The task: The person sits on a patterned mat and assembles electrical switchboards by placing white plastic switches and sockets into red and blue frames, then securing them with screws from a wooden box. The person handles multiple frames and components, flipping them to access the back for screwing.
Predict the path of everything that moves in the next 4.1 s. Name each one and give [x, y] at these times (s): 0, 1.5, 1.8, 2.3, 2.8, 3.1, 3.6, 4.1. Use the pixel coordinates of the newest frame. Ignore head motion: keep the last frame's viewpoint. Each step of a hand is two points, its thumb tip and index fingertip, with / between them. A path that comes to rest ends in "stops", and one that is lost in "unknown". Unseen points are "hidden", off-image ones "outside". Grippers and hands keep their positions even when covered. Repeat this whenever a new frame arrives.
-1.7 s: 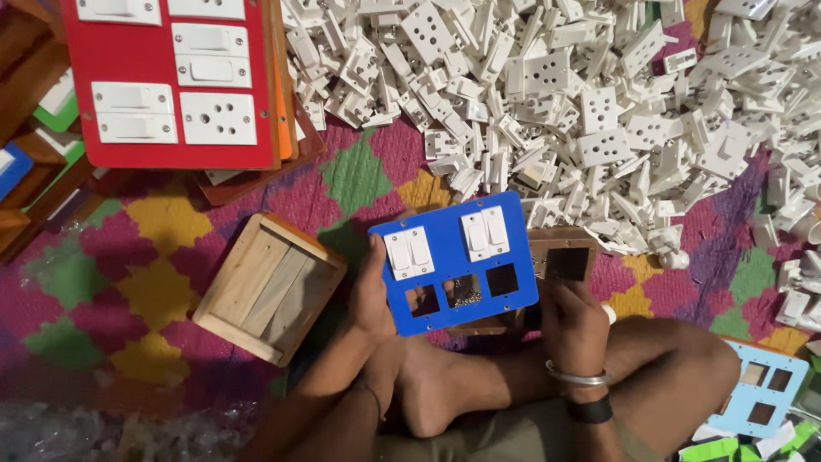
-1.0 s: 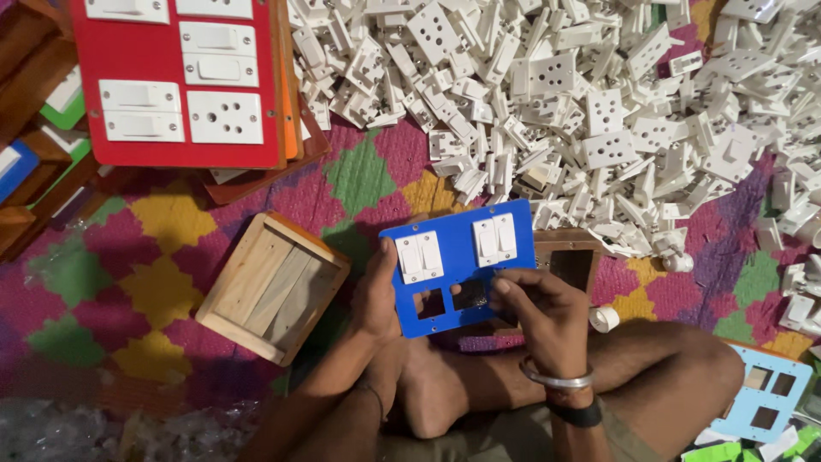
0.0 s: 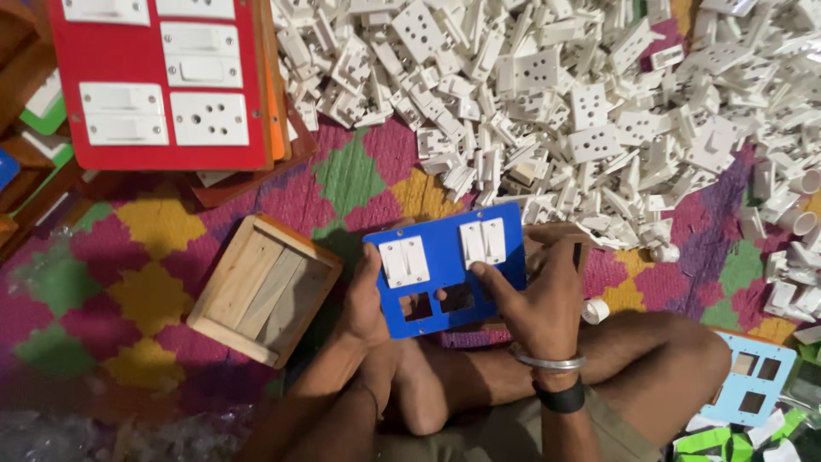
left hand: [364, 241]/[417, 221] [370, 232]/[414, 214] [376, 239]/[420, 219] [384, 239]/[421, 222] [379, 244]/[421, 226] [362, 237]/[401, 215] [367, 233]/[405, 214] [375, 234]/[416, 216]
right hand: [483, 266]/[532, 256] [556, 281]/[555, 270] [539, 259]/[538, 238] [521, 236]/[519, 225] [518, 227]/[548, 211] [535, 293]/[534, 273] [549, 288]/[552, 281] [556, 290]/[555, 280]

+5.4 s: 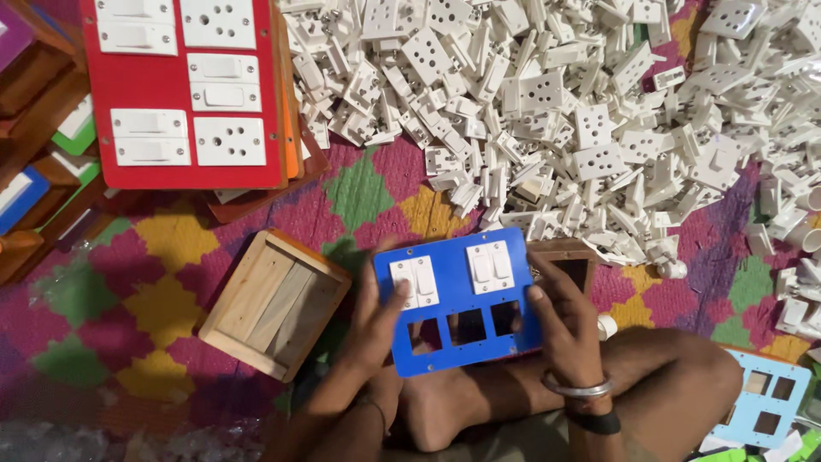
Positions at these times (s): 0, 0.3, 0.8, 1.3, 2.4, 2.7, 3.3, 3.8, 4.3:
blue switchboard plate with white switches: [458, 300] [463, 316] [473, 331] [384, 276] [396, 270] [396, 271] [389, 268] [403, 279] [405, 279]
left hand: [401, 279]/[393, 233] [462, 352]/[490, 292] [479, 343]/[494, 288] [374, 273]/[421, 265] [387, 267]/[424, 267] [387, 267]/[423, 268] [378, 265]/[414, 260] [387, 273]/[424, 276] [395, 277]/[427, 288]
right hand: [533, 292]/[532, 255] [532, 293]/[525, 260] [538, 264]/[511, 252] [476, 314]/[480, 308] [476, 261]/[473, 259] [476, 259]/[472, 258] [471, 260]/[470, 249] [480, 283]/[485, 272] [485, 274]/[480, 270]

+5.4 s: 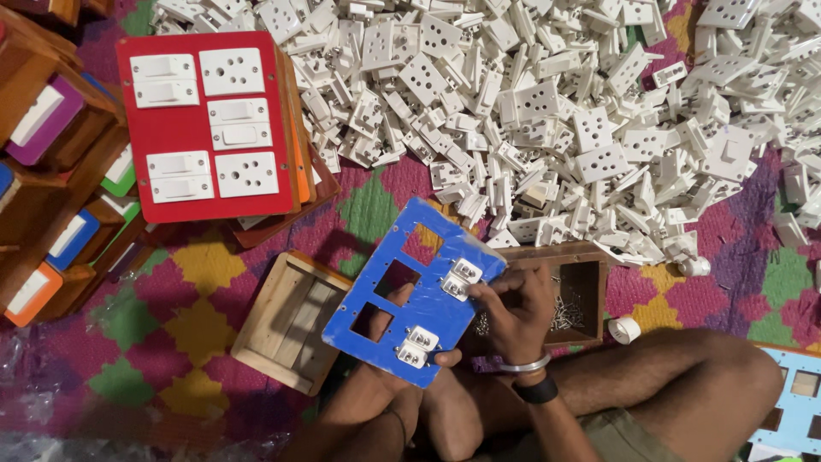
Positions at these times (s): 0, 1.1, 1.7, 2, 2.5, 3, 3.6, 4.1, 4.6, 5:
blue switchboard plate with white switches: [413, 291] [417, 291] [413, 286] [419, 289] [421, 287] [416, 288] [405, 280] [418, 288] [429, 293] [434, 299]
left hand: [402, 287]/[430, 293] [404, 287]/[453, 281] [400, 280]/[449, 273] [410, 287]/[448, 285] [413, 291]/[448, 285] [409, 281]/[449, 274] [396, 279]/[438, 272] [407, 288]/[449, 279] [425, 289]/[460, 278] [429, 296]/[458, 287]
right hand: [471, 283]/[498, 282] [512, 277]/[516, 255] [496, 326]/[494, 315] [495, 303]/[493, 303] [487, 297]/[484, 299] [474, 291]/[485, 292] [469, 328]/[465, 295] [496, 322]/[500, 304] [485, 323]/[475, 300] [498, 309]/[499, 300]

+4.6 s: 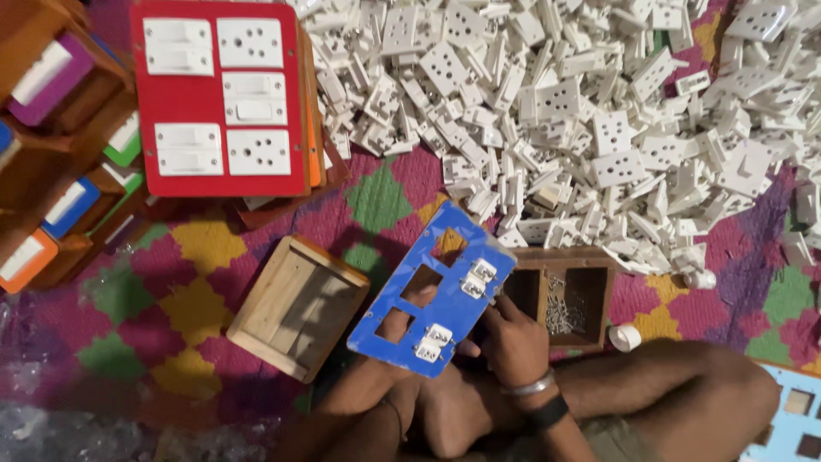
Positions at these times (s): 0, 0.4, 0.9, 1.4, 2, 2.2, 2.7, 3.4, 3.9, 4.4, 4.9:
blue switchboard plate with white switches: [431, 290] [435, 297] [442, 305] [444, 305] [442, 313] [442, 313] [423, 290] [435, 296] stops
left hand: [427, 286]/[463, 277] [431, 293]/[461, 286] [451, 304]/[459, 299] [455, 309]/[454, 315] [445, 308]/[449, 295] [436, 303]/[448, 284] [416, 292]/[448, 270] [430, 301]/[448, 280] [432, 298]/[447, 277] [438, 300]/[454, 284] [428, 299]/[445, 282]
right hand: [484, 325]/[477, 300] [499, 312]/[501, 302] [507, 290]/[505, 282] [503, 288]/[509, 281] [512, 278]/[527, 274] [509, 280]/[528, 278] [492, 321]/[500, 315] [499, 325]/[501, 317] [496, 331]/[500, 313] [510, 325]/[507, 314] [505, 304]/[502, 292]

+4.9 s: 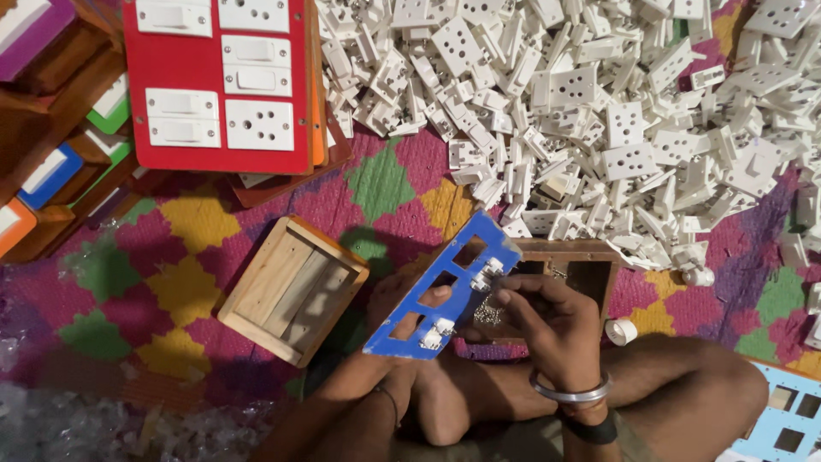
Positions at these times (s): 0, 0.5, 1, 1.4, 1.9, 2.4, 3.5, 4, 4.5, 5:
blue switchboard plate with white switches: [441, 287] [441, 290] [443, 288] [442, 289] [443, 290] [445, 289] [415, 281] [419, 273] [439, 294] [445, 299]
left hand: [429, 287]/[447, 271] [425, 284]/[445, 268] [420, 286]/[439, 271] [422, 287]/[442, 273] [443, 289]/[453, 269] [449, 298]/[460, 268] [419, 281]/[439, 257] [414, 275]/[435, 250] [448, 294]/[455, 276] [450, 303]/[453, 282]
right hand: [507, 295]/[504, 283] [488, 292]/[486, 281] [484, 287]/[491, 277] [477, 287]/[487, 279] [476, 290]/[490, 280] [479, 291]/[490, 279] [507, 311]/[504, 293] [492, 313]/[483, 303] [490, 295]/[490, 283] [483, 289]/[483, 278]

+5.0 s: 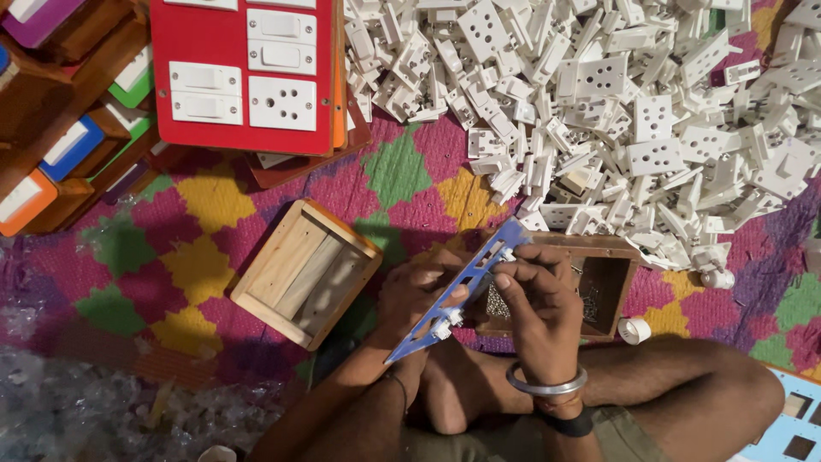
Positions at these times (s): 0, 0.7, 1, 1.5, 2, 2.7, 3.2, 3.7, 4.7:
blue switchboard plate with white switches: [458, 290] [455, 285] [456, 285] [462, 294] [460, 290] [498, 295] [474, 268] [486, 266] [499, 254]
white five-pin socket: [655, 157] [655, 157] [655, 157] [655, 157] [655, 157] [655, 157] [655, 157] [665, 157] [474, 289]
left hand: [463, 294]/[467, 274] [463, 290]/[467, 273] [466, 289]/[469, 271] [468, 305]/[465, 278] [473, 304]/[472, 277] [494, 312]/[507, 269] [396, 242]/[449, 240] [417, 235]/[454, 236] [426, 244]/[451, 221]
right hand: [497, 281]/[498, 270] [496, 279]/[500, 266] [491, 279]/[499, 268] [505, 265]/[520, 268] [504, 275]/[530, 265] [590, 297]/[564, 283] [579, 281]/[566, 282] [661, 162]/[680, 159] [461, 309]/[488, 297]

